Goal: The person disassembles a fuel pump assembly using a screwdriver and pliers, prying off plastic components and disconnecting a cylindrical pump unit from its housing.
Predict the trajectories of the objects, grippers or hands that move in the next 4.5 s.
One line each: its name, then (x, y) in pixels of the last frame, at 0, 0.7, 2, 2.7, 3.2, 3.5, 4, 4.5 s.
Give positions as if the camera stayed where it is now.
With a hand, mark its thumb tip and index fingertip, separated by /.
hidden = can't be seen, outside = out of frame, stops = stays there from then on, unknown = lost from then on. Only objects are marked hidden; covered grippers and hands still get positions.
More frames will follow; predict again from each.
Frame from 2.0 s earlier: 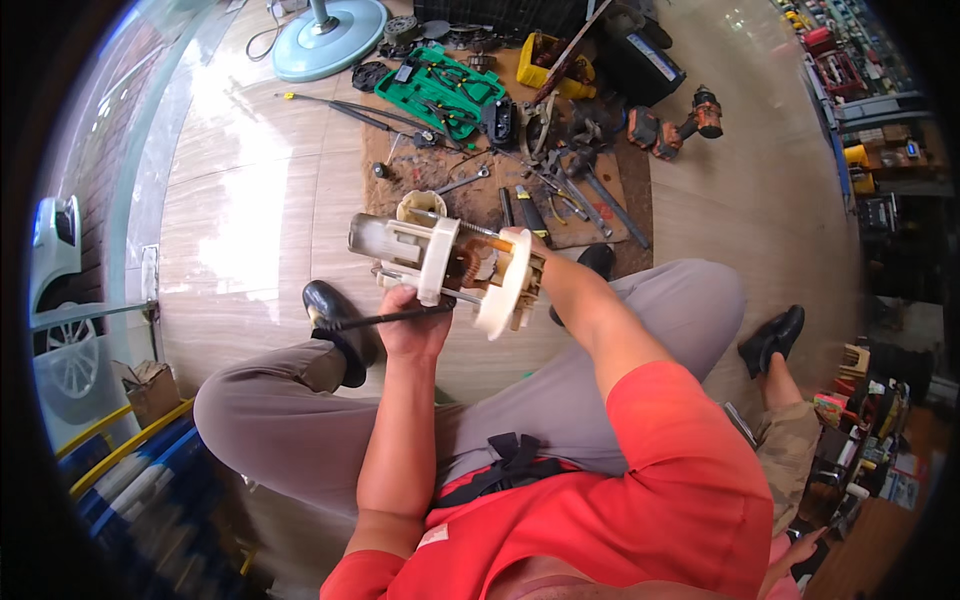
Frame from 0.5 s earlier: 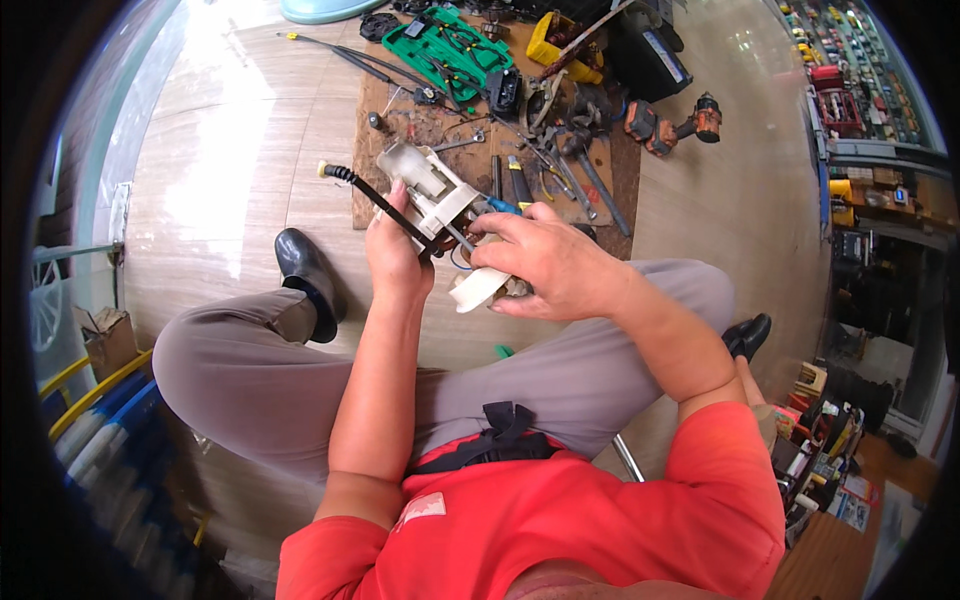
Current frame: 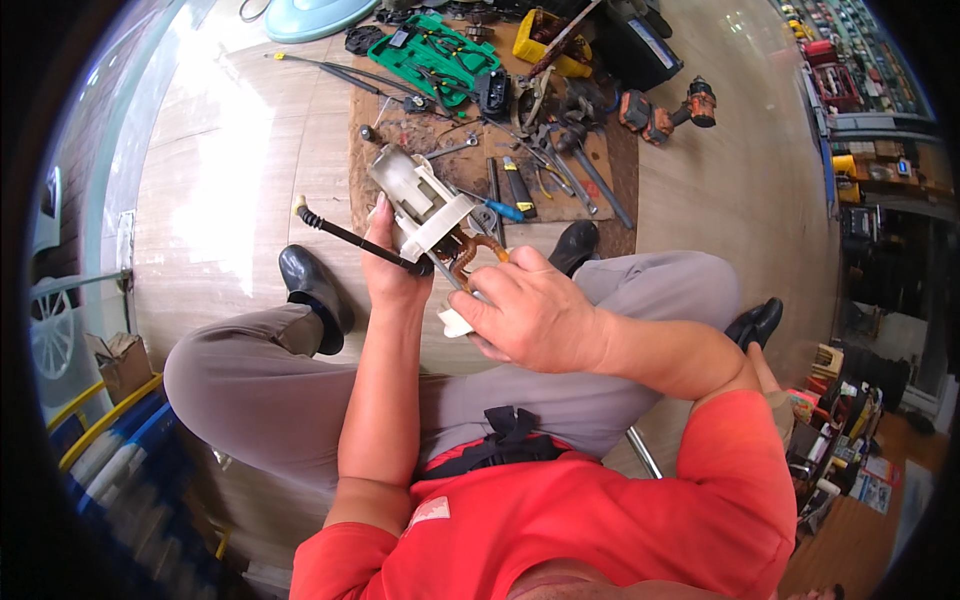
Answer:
white plastic fuel pump assembly: (438, 228) (435, 240) (422, 271) (460, 264) (435, 274) (440, 274) (467, 261) (492, 232)
left hand: (377, 202)/(407, 181) (369, 214)/(408, 190) (331, 234)/(389, 192) (386, 246)/(447, 203) (339, 236)/(396, 203) (336, 252)/(389, 210) (423, 265)/(444, 213) (503, 265)/(474, 222)
right hand: (489, 335)/(461, 299) (493, 237)/(491, 234) (482, 280)/(482, 288) (509, 256)/(496, 244) (487, 258)/(488, 249) (491, 270)/(491, 263) (518, 255)/(499, 236) (515, 251)/(507, 180)

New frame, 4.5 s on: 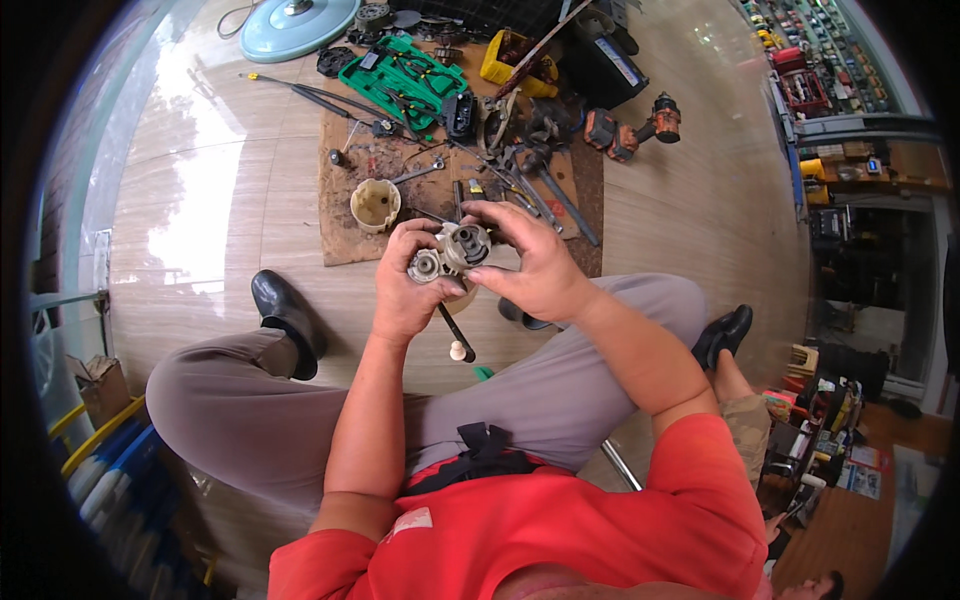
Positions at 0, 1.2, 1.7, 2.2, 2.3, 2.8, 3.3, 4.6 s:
left hand: (468, 289)/(438, 248) (467, 277)/(452, 220) (475, 278)/(461, 228) (481, 274)/(459, 229) (482, 273)/(461, 231) (484, 275)/(464, 233) (481, 272)/(459, 228) (402, 237)/(448, 221)
right hand: (478, 276)/(468, 207) (469, 280)/(470, 236) (474, 278)/(471, 238) (475, 271)/(470, 242) (475, 270)/(470, 242) (475, 274)/(467, 235) (476, 272)/(467, 225) (486, 254)/(479, 227)

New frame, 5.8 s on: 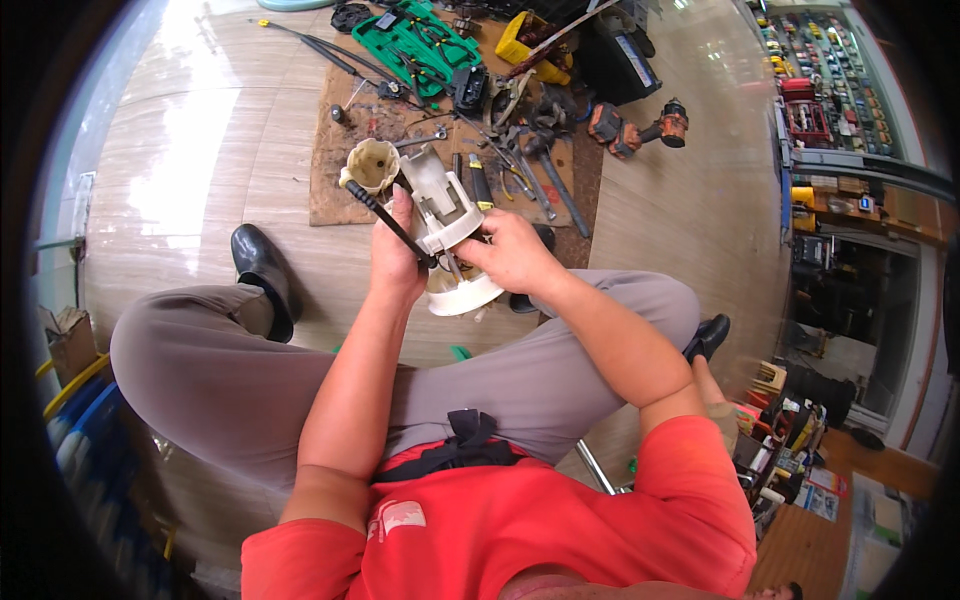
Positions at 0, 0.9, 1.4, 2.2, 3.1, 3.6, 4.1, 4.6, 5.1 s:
white plastic fuel pump assembly: (447, 229) (433, 234) (437, 241) (450, 220) (493, 196) (495, 177) (492, 188) (510, 206) (521, 206)
left hand: (396, 189)/(430, 185) (381, 185)/(423, 179) (389, 207)/(423, 185) (444, 231)/(425, 187) (420, 192)/(397, 162) (377, 181)/(419, 167) (441, 202)/(440, 174) (464, 217)/(486, 231) (462, 212)/(487, 238)
right hand: (455, 251)/(450, 234) (444, 260)/(443, 242) (454, 276)/(448, 250) (514, 190)/(508, 185) (561, 185)/(560, 149) (591, 158)/(570, 131) (563, 179)/(566, 140) (561, 136)/(554, 137) (552, 136)/(551, 135)

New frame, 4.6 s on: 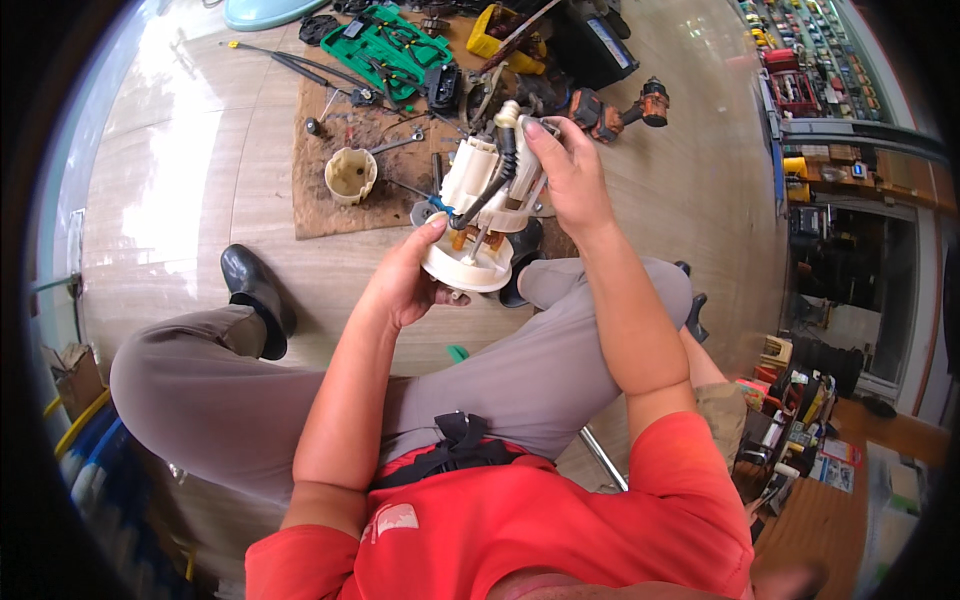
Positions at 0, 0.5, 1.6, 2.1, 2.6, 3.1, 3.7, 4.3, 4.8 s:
white plastic fuel pump assembly: (485, 202) (495, 202) (502, 210) (488, 206) (440, 244) (438, 269) (400, 238) (379, 232) (361, 221)
left hand: (439, 218)/(465, 230) (436, 213)/(467, 237) (489, 303)/(468, 272) (469, 318)/(469, 296) (419, 229)/(383, 179) (403, 222)/(399, 196) (342, 195)/(389, 184) (293, 200)/(340, 167) (296, 196)/(329, 167)
right hand: (527, 127)/(523, 129) (517, 127)/(519, 127) (505, 122)/(505, 145) (487, 130)/(492, 153) (411, 169)/(443, 166) (388, 199)/(423, 196) (410, 219)/(436, 212) (452, 235)/(443, 231) (430, 192)/(427, 165)

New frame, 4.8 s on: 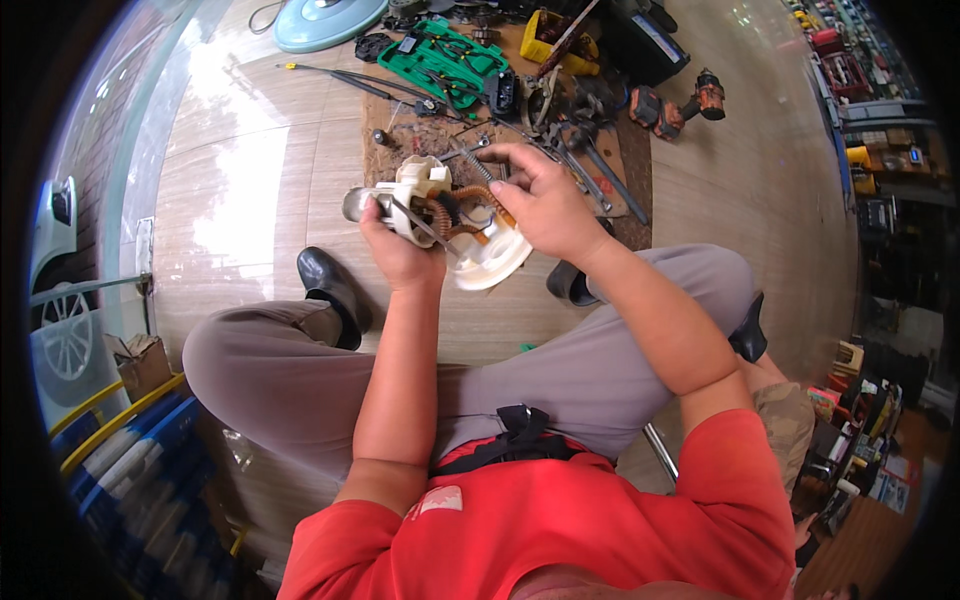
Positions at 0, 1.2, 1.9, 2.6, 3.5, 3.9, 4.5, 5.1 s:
white plastic fuel pump assembly: (429, 219) (415, 219) (404, 214) (412, 215) (440, 211) (444, 212) (470, 188) (470, 201)
left hand: (367, 198)/(397, 172) (340, 209)/(372, 172) (355, 201)/(387, 179) (361, 197)/(400, 177) (386, 187)/(413, 175) (392, 181)/(411, 176) (447, 202)/(384, 156) (453, 226)/(389, 165)
right hand: (492, 190)/(487, 166) (470, 220)/(467, 225) (441, 241)/(442, 223) (434, 237)/(452, 232) (444, 245)/(460, 221) (437, 246)/(456, 224) (464, 227)/(482, 201) (472, 246)/(510, 219)

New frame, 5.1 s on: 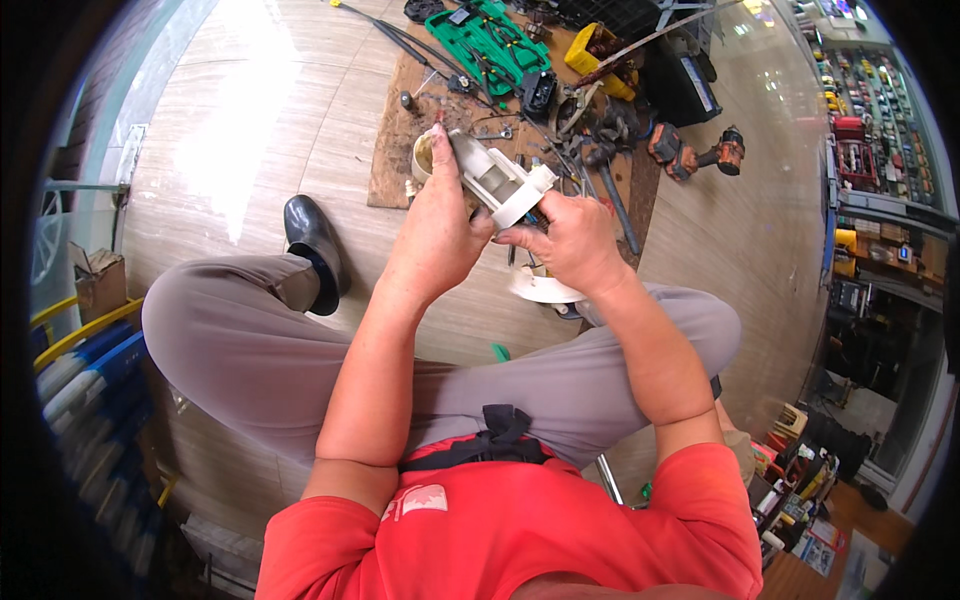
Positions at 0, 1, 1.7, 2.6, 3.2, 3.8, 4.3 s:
white plastic fuel pump assembly: (507, 192) (509, 222) (513, 269) (519, 293) (518, 306) (530, 289) (529, 270)
left hand: (482, 212)/(433, 130) (484, 227)/(464, 173) (490, 286)/(475, 274) (490, 292)/(487, 275) (478, 310)/(478, 293) (493, 325)/(503, 257) (489, 312)/(495, 235)
right hand: (498, 238)/(539, 221) (518, 261)/(547, 244) (535, 306)/(554, 275) (545, 333)/(561, 289) (550, 331)/(567, 308) (583, 307)/(576, 288) (560, 292)/(570, 268)

